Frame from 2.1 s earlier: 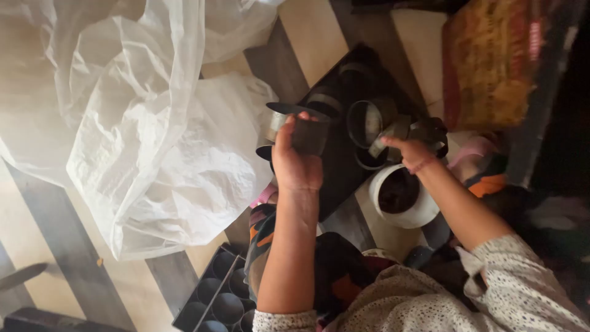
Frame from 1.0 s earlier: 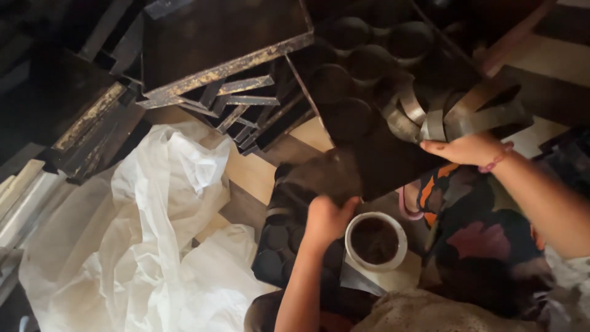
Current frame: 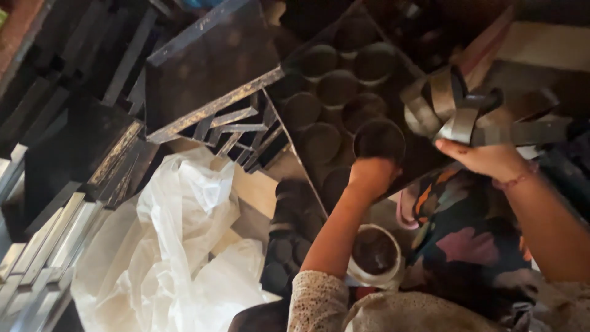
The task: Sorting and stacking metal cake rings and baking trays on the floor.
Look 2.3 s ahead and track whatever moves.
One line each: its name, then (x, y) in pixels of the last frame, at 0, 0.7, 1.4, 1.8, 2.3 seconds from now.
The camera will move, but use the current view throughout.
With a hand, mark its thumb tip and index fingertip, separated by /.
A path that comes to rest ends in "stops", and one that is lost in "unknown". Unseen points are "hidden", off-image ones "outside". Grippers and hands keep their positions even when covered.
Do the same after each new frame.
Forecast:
small stack of metal cake rings: (379, 143) (401, 116) hidden hidden hidden
large bunch of metal cake rings: (475, 113) (496, 113) (466, 121) (465, 118) (517, 115)
few dark metal cake rings: hidden hidden (402, 111) (413, 110) (390, 118)
left hand: (399, 172)/(388, 168) (404, 144)/(403, 135) (406, 116)/(415, 120) (395, 109)/(402, 107) (397, 124)/(388, 113)
right hand: (437, 142)/(448, 136) (461, 143)/(472, 133) (430, 147)/(434, 133) (431, 142)/(439, 130) (467, 126)/(467, 121)

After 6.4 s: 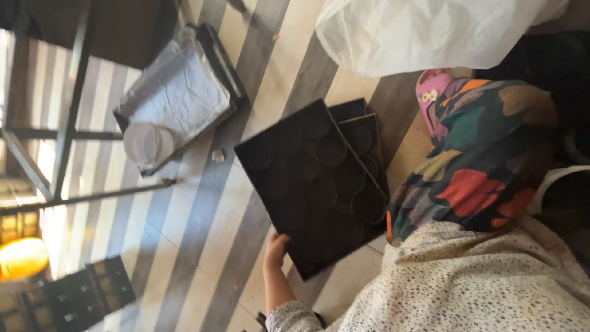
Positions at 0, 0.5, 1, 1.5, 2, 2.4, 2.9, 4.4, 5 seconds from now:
black baking tray filled with rings: (312, 187) (319, 188) (343, 164) hidden hidden hidden hidden hidden hidden
left hand: (289, 237)/(289, 229) (288, 219)/(285, 216) (362, 85)/(360, 62) unknown

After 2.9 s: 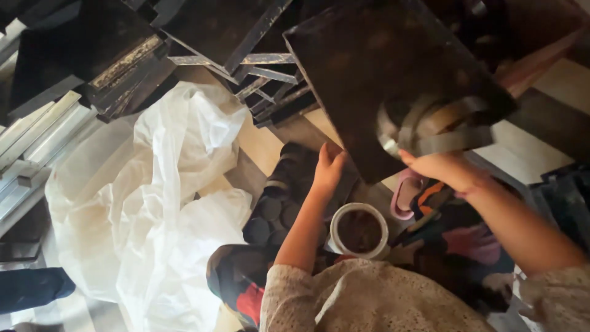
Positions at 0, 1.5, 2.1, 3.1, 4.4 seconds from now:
large bunch of metal cake rings: (435, 126) (470, 97) (470, 97) (486, 81) (431, 124)
single metal cake ring: hidden hidden (287, 227) (336, 109) (365, 86)
left hand: (342, 155)/(330, 145) (330, 200)/(319, 185) (291, 238)/(281, 229) (367, 133)/(357, 131) (333, 159)/(328, 138)
right hand: (402, 152)/(417, 133) (459, 131)/(465, 125) (459, 131)/(468, 123) (458, 120)/(465, 106) (436, 151)/(437, 141)

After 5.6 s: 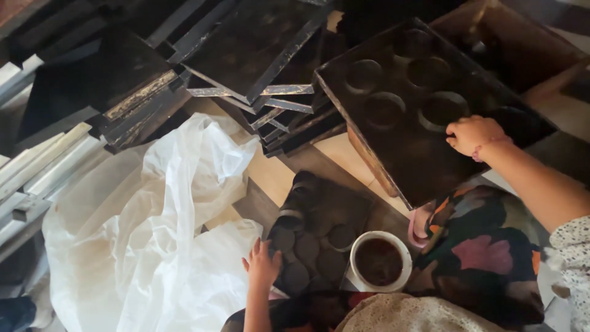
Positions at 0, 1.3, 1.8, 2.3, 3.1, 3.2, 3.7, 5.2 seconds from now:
large bunch of metal cake rings: (444, 113) (501, 134) hidden hidden hidden hidden hidden hidden
stack of shiny metal cake rings: hidden (282, 220) (282, 220) (282, 220) (309, 222) (311, 222) (272, 212) (249, 255)
left hand: (278, 252)/(267, 240) (283, 253)/(273, 237) (292, 252)/(282, 238) (267, 250)/(252, 237) (273, 254)/(261, 242) (274, 254)/(263, 243) (277, 229)/(275, 225) (238, 252)/(240, 247)
right hand: (450, 139)/(450, 132) (470, 156)/(481, 140) (401, 93)/(408, 93) (359, 178)/(347, 175) (316, 218)/(310, 205) (322, 214)/(316, 206) (289, 214)/(283, 197) (370, 224)/(379, 222)

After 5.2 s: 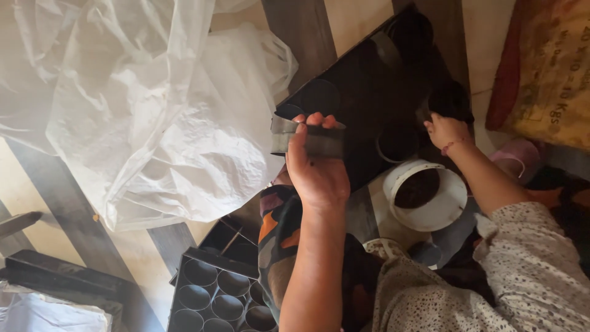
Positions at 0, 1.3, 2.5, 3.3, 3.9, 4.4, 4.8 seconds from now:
stack of shiny metal cake rings: (308, 136) (309, 133) (312, 124) (284, 120) (290, 120) stops
pair of metal cake rings: (446, 103) (435, 95) (359, 79) hidden hidden hidden hidden
bunch of dark metal cake rings: (387, 48) (387, 48) (387, 48) (384, 35) (382, 57) (406, 32) (403, 46)
left hand: (299, 130)/(300, 118) (304, 127)/(305, 117) (329, 110)/(327, 101) (298, 117)/(274, 111) (302, 117)/(283, 110) (306, 119)/(285, 116) (308, 120)/(287, 115)
right hand: (424, 120)/(433, 122) (431, 122)/(428, 125) (370, 123)/(376, 102) (372, 52)/(396, 23) (378, 75)/(386, 64) (395, 61)/(404, 45) (402, 52)/(409, 42)

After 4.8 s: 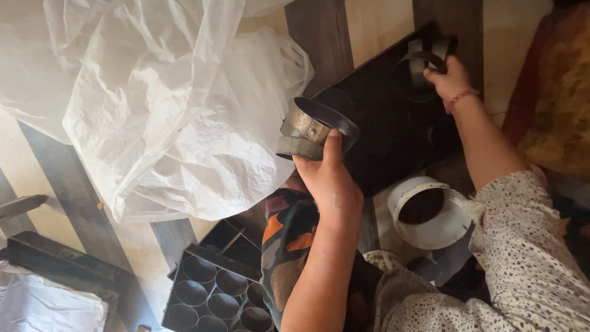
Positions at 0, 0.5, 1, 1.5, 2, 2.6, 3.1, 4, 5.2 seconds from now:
stack of shiny metal cake rings: (316, 129) (327, 132) (326, 133) (313, 125) (422, 121) outside outside outside hidden
bunch of dark metal cake rings: (426, 65) (427, 101) (440, 111) outside outside outside outside hidden hidden
left hand: (335, 132)/(313, 125) (345, 133)/(325, 125) (345, 133)/(323, 125) (321, 114)/(310, 106) (443, 148)/(437, 128) (586, 223)/(587, 221) outside outside (379, 183)/(371, 171)
right hand: (425, 70)/(432, 61) (438, 92)/(441, 88) (455, 96)/(453, 96) outside outside outside outside outside outside

